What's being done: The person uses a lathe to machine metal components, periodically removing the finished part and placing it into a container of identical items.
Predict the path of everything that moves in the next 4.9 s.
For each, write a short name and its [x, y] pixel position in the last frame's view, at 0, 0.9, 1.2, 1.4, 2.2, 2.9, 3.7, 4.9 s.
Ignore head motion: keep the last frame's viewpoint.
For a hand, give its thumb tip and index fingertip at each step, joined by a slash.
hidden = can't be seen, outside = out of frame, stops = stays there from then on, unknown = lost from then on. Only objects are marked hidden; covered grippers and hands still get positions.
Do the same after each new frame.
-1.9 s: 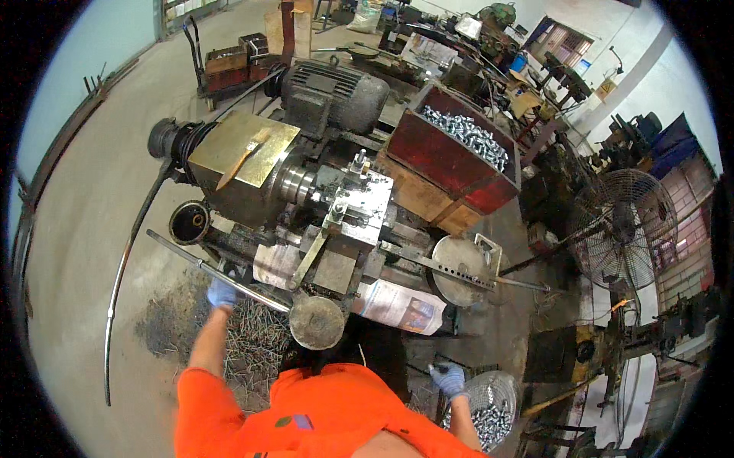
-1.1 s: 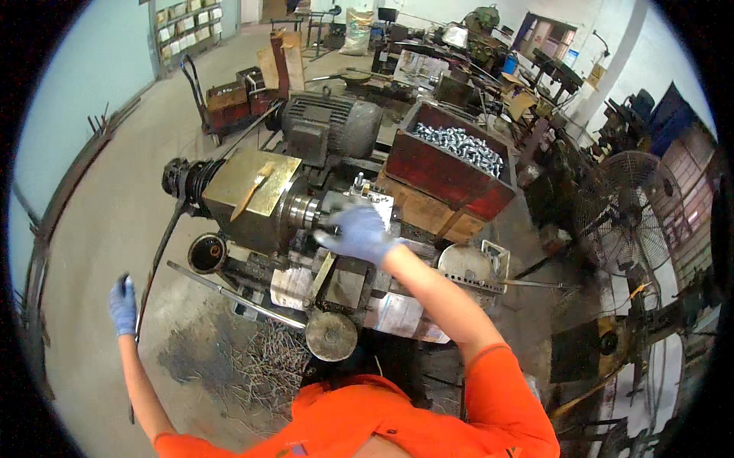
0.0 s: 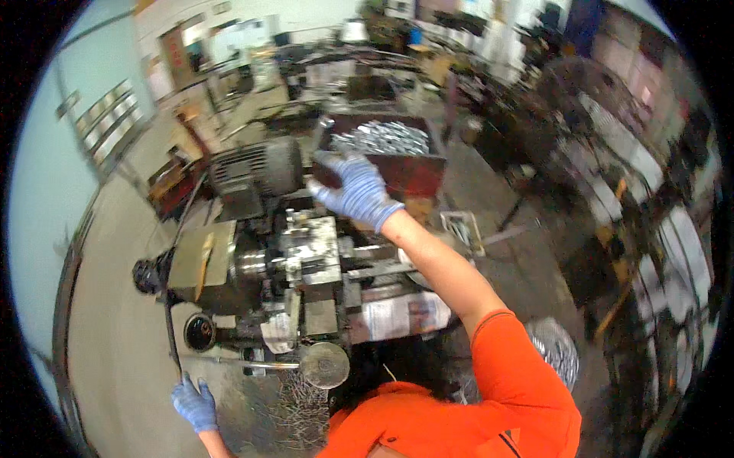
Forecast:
round perforated tray of metal parts: [553, 355] [524, 373] [526, 371] [529, 371] [537, 370] [532, 368] [521, 378] [517, 366]
left hand: [201, 382]/[187, 378] [462, 378]/[461, 373] [450, 376]/[448, 372] [443, 371]/[442, 367] [429, 369]/[430, 364] [416, 365]/[418, 361] [415, 364]/[417, 359] [403, 361]/[406, 355]
right hand: [314, 186]/[324, 157] [547, 412]/[541, 414] [534, 416]/[534, 423] [519, 417]/[518, 424] [485, 364]/[491, 365] [556, 397]/[558, 404] [513, 416]/[507, 421] [501, 392]/[504, 400]

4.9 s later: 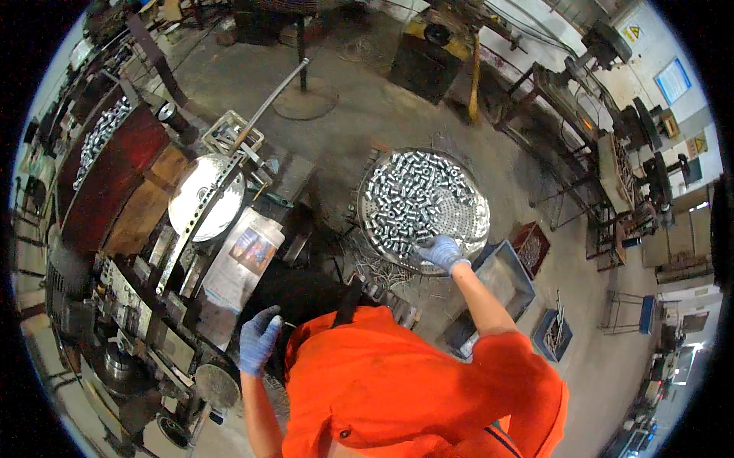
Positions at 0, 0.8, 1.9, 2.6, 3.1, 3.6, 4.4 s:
wooden-handled brush: hidden [107, 415] [107, 415] [107, 415] [107, 415] [107, 415] [117, 374]
small shiny metal fitting: [421, 244] [189, 359] hidden hidden hidden [109, 356] [115, 362]
left hand: [278, 319]/[279, 308] [188, 360]/[199, 343] outside outside outside outside [130, 386]/[124, 383]
right hand: [413, 249]/[425, 252] [217, 372]/[203, 367] [134, 364]/[127, 336] [135, 373]/[127, 349] [136, 370]/[129, 339] [128, 377]/[121, 356] [278, 275]/[281, 267]

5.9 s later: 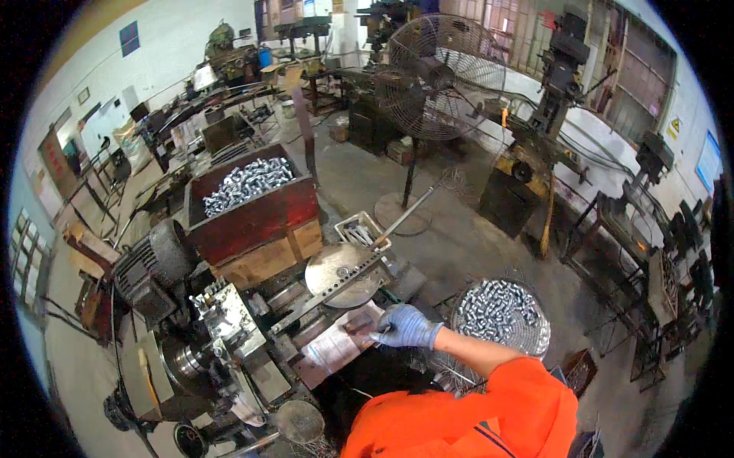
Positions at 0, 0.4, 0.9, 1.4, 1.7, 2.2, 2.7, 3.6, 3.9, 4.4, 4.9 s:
chrome cross-slide lever with round hub: [243, 449] [243, 449] [232, 453] stops
steel feed lever on large disc: [404, 218] [404, 218] [403, 225] [454, 264] [455, 270] [454, 271] [453, 273] [453, 276] [455, 277] [454, 279] [453, 285]
steel lathe tool block: [229, 319] [229, 319] [230, 328] [221, 333] [219, 336] [219, 337] [219, 337] [221, 335] stops
left hand: [250, 451]/[244, 447] [236, 452]/[231, 456] outside [204, 435]/[203, 438] [200, 436]/[200, 440] stops
right hand: [375, 335]/[385, 332] [408, 255]/[415, 244] [408, 227]/[410, 211] [505, 271]/[516, 268] [510, 279]/[521, 278] [512, 282]/[521, 283] [511, 288]/[521, 286] [512, 291]/[521, 288] [515, 293]/[522, 290] [513, 297]/[520, 293] [511, 301]/[516, 294]

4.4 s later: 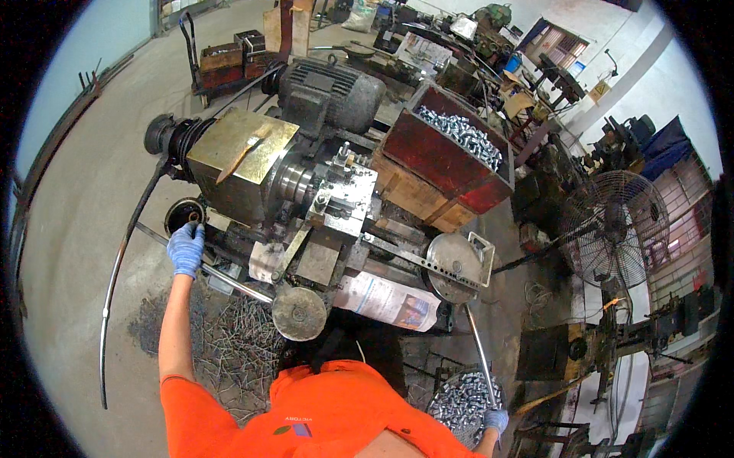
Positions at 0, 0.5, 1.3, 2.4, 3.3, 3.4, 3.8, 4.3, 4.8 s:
long bent steel clamping lever: [118, 266] [118, 266] [118, 266] [118, 266] [118, 266] [118, 266] [118, 266] [148, 247] [151, 239]
steel feed lever on large disc: [482, 355] [478, 357] [476, 360] [518, 295] stops
left hand: [201, 226]/[195, 224] [199, 225]/[194, 223] [197, 225]/[193, 222] [163, 245]/[168, 244] [219, 283]/[212, 281] [219, 284]/[212, 281] [111, 257]/[106, 260] [155, 267]/[145, 266] [155, 252]/[147, 257]
right hand: [491, 410]/[496, 414] [488, 411]/[495, 411] [485, 413]/[489, 417] [487, 296]/[507, 287] [468, 293]/[474, 294] [460, 274]/[466, 276] [289, 198]/[309, 190] stops

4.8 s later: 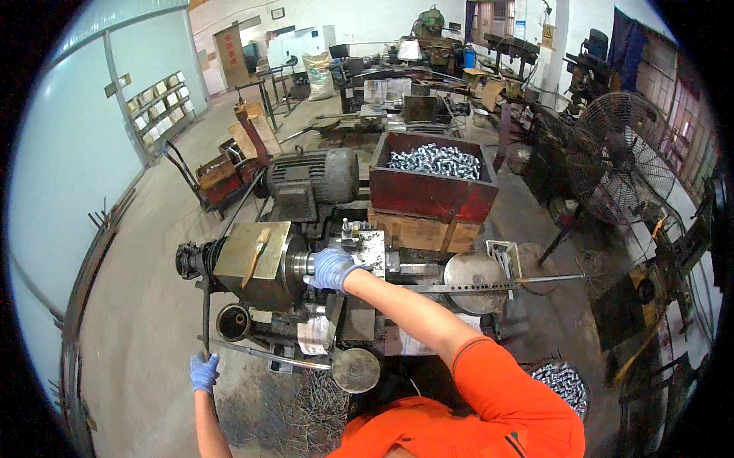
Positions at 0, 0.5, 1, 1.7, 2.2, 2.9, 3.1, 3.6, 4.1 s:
long bent steel clamping lever: [206, 341] [200, 349] [203, 357] [209, 377] [209, 377] [209, 377] [209, 377] [209, 377] [208, 385]
small shiny metal fitting: hidden hidden hidden hidden [517, 378] [405, 324] [383, 326] [327, 292] hidden
left hand: [215, 355]/[210, 360] [208, 358]/[201, 362] [218, 362]/[209, 365] [207, 354]/[207, 356] [207, 354]/[206, 358] [379, 319]/[393, 327] [379, 319]/[394, 324] [285, 322]/[287, 314] [204, 394]/[209, 400]
right hand: [307, 280]/[322, 270] [313, 274]/[332, 266] [387, 190]/[396, 174] [547, 374]/[552, 379] [514, 377]/[525, 383] [411, 354]/[407, 338] [388, 356]/[386, 338] [334, 318]/[337, 302] [317, 286]/[330, 276]

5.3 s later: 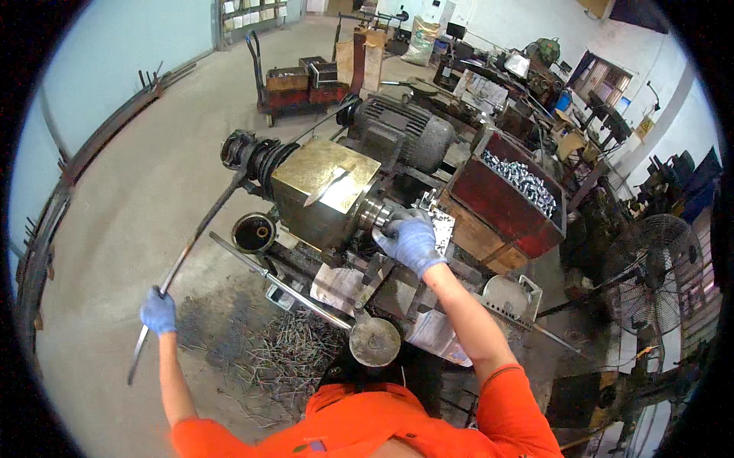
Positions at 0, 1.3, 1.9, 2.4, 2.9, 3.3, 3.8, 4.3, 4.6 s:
steel feed lever on large disc: [555, 338] [555, 338] [555, 338] [555, 338] [555, 338] [555, 338] [555, 338] [551, 339] [546, 367]
wooden-handled brush: [329, 183] [275, 173] [384, 228] [360, 212] [329, 183] stops
steel lathe tool block: [436, 227] [436, 227] [436, 227] [436, 227] [436, 227] [436, 227] [436, 227] [409, 229] [410, 233]
left hand: [161, 292]/[156, 290] [277, 181]/[270, 176] [388, 234]/[385, 228] [362, 223]/[359, 218] [313, 204]/[306, 184] [257, 295]/[249, 299] [259, 271]/[257, 269] [213, 265]/[213, 271] [216, 255]/[219, 264]
right hand: [377, 235]/[394, 235] [467, 351]/[471, 349] [474, 356]/[478, 354] [477, 355]/[480, 353] [491, 351]/[495, 350] [502, 350]/[506, 351] [527, 344]/[531, 345] [547, 342]/[556, 341] [554, 375]/[559, 378]

